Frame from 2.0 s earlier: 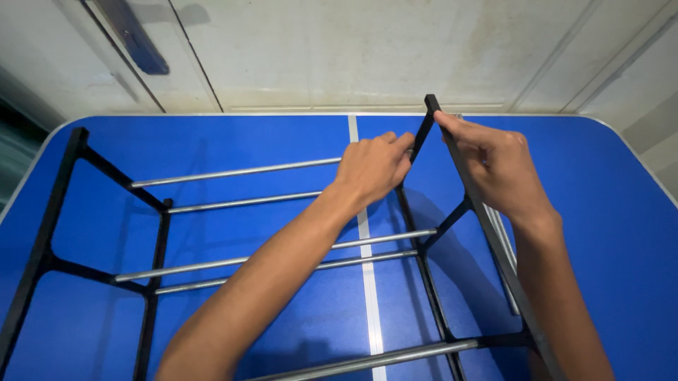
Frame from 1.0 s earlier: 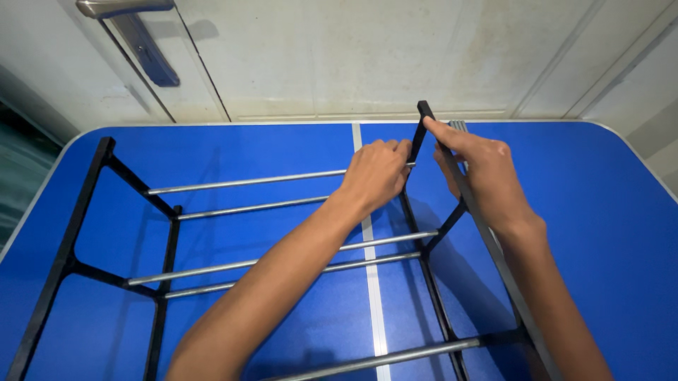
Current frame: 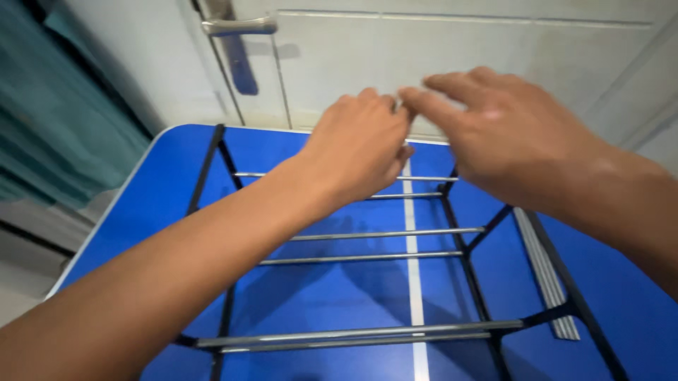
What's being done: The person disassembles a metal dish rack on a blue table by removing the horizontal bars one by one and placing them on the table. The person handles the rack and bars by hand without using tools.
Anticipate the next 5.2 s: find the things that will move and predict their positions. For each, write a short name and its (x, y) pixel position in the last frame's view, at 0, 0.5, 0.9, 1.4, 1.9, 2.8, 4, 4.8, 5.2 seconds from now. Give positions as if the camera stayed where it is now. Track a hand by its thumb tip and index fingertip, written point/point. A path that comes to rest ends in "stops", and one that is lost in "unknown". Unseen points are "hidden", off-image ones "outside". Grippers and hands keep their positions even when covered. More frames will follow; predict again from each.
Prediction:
silver metal rod: (344, 177) (344, 177) (344, 177) (349, 189) (357, 182) (365, 189) (380, 186) (372, 181) (355, 170)
left hand: (402, 152)/(397, 112) (205, 196)/(199, 170) (211, 198)/(215, 170) (212, 212)/(214, 192) (218, 218)/(214, 189) (225, 217)/(209, 180) (226, 212)/(218, 183) (186, 200)/(190, 175) (193, 177)/(176, 145)
right hand: (462, 137)/(409, 88) (343, 201)/(285, 165) (261, 202)/(256, 171) (258, 197)/(251, 183) (253, 191)/(250, 182) (252, 189)/(257, 181) (260, 179)/(274, 179) (267, 164)/(267, 152) (250, 139)/(246, 130)

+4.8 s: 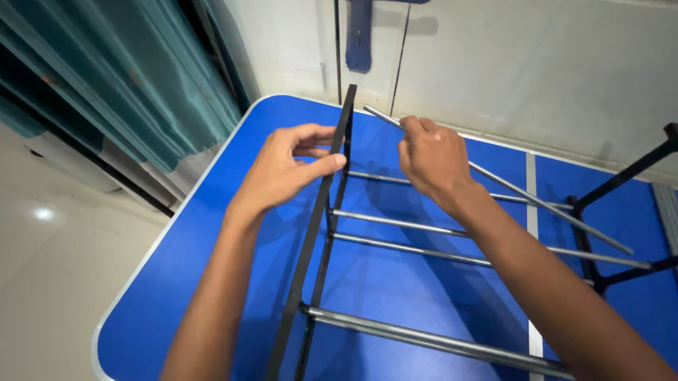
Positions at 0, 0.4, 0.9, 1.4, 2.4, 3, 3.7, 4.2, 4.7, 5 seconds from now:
silver metal rod: (493, 178) (493, 166) (669, 37) outside outside outside outside outside outside outside
left hand: (338, 162)/(338, 137) (358, 139)/(341, 104) (431, 40)/outside outside outside outside outside outside outside outside
right hand: (405, 140)/(405, 127) (413, 109)/(409, 99) (458, 45)/(450, 14) outside outside outside outside outside outside outside

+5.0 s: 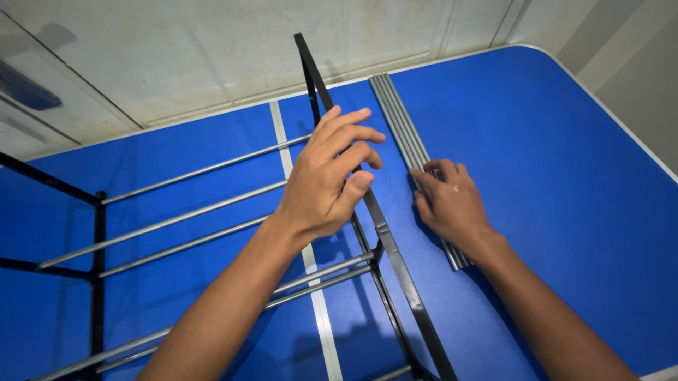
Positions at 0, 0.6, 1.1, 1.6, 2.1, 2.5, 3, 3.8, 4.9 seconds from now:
silver metal rod: (195, 211) (195, 211) (195, 211) (198, 211) (202, 211) (203, 211) (203, 212) (210, 211) (204, 208)
left hand: (376, 174)/(372, 167) (353, 120)/(359, 91) (327, 173)/(319, 149) (329, 177)/(326, 165) (336, 171)/(329, 165) (338, 171)/(329, 163) (341, 172)/(333, 159) (339, 175)/(327, 166) (311, 177)/(293, 133)
right hand: (418, 196)/(413, 169) (409, 186)/(407, 156) (359, 173)/(356, 145) (347, 181)/(351, 150) (359, 178)/(350, 152) (359, 179)/(349, 151) (360, 180)/(350, 151) (362, 183)/(352, 151) (352, 144)/(336, 75)

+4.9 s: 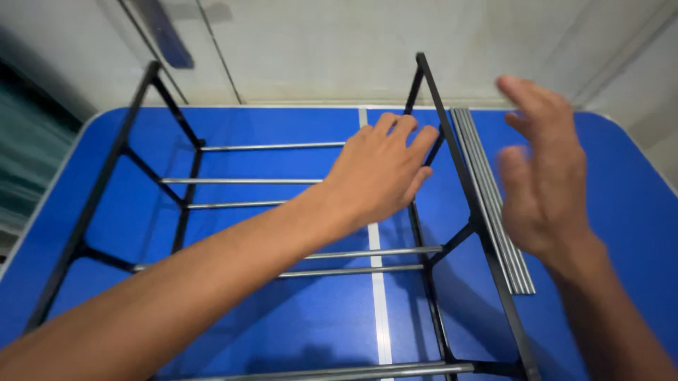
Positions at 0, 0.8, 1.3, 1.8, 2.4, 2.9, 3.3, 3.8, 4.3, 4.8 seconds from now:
silver metal rod: (291, 181) (291, 181) (311, 200) (306, 195) (298, 197) (300, 203) (295, 193) (200, 118) (332, 96) (572, 157)
left hand: (426, 176)/(424, 135) outside (105, 195)/(100, 182) (110, 202)/(105, 187) (105, 202)/(99, 186) (105, 203)/(99, 187) (99, 204)/(87, 177) outside (148, 146)/(153, 107) (497, 185)/(521, 145)
right hand: (507, 149)/(511, 93) (194, 228)/(172, 194) (196, 221)/(183, 205) (211, 212)/(190, 198) (185, 213)/(188, 201) (192, 216)/(204, 205) (168, 189)/(180, 185) (66, 188)/(34, 149) (323, 122)/(295, 86) (583, 177)/(582, 157)

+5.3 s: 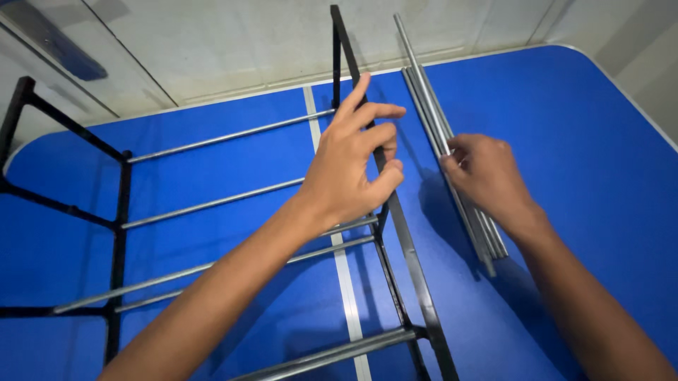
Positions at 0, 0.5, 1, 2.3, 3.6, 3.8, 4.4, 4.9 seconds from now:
silver metal rod: (447, 153) (427, 163) (430, 157) stops
silver metal rod: (228, 261) (228, 261) (228, 261) (228, 261) (236, 235) stops
left hand: (395, 167)/(379, 162) (393, 171)/(375, 167) (393, 173)/(376, 167) (398, 139)/(381, 98) (369, 205)/(368, 192) stops
right hand: (444, 158)/(449, 144) (426, 167)/(427, 151) (431, 167)/(434, 157) (416, 160)/(415, 139) (385, 212)/(389, 177) stops

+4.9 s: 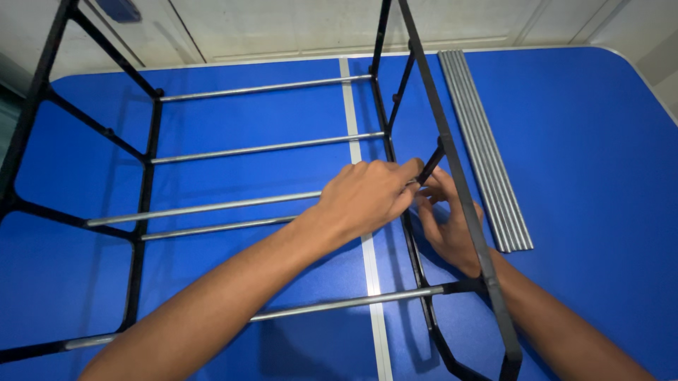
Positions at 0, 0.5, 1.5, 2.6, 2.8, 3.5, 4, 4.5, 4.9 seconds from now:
silver metal rod: (256, 202) (259, 205) (254, 223) (254, 223) (254, 223) (254, 223) (272, 222) (280, 215) (275, 217)
left hand: (414, 188)/(414, 174) (422, 192)/(418, 180) (415, 199)/(404, 173) (78, 314)/(12, 252) (72, 315)/(22, 252) outside outside (5, 270)/outside outside
right hand: (419, 198)/(435, 164) (418, 195)/(434, 163) (461, 191)/(457, 169) (225, 287)/(184, 242) (268, 224)/(235, 180) (116, 308)/(79, 272) (108, 285)/(88, 264) (136, 270)/(127, 257) (105, 279)/(106, 252)

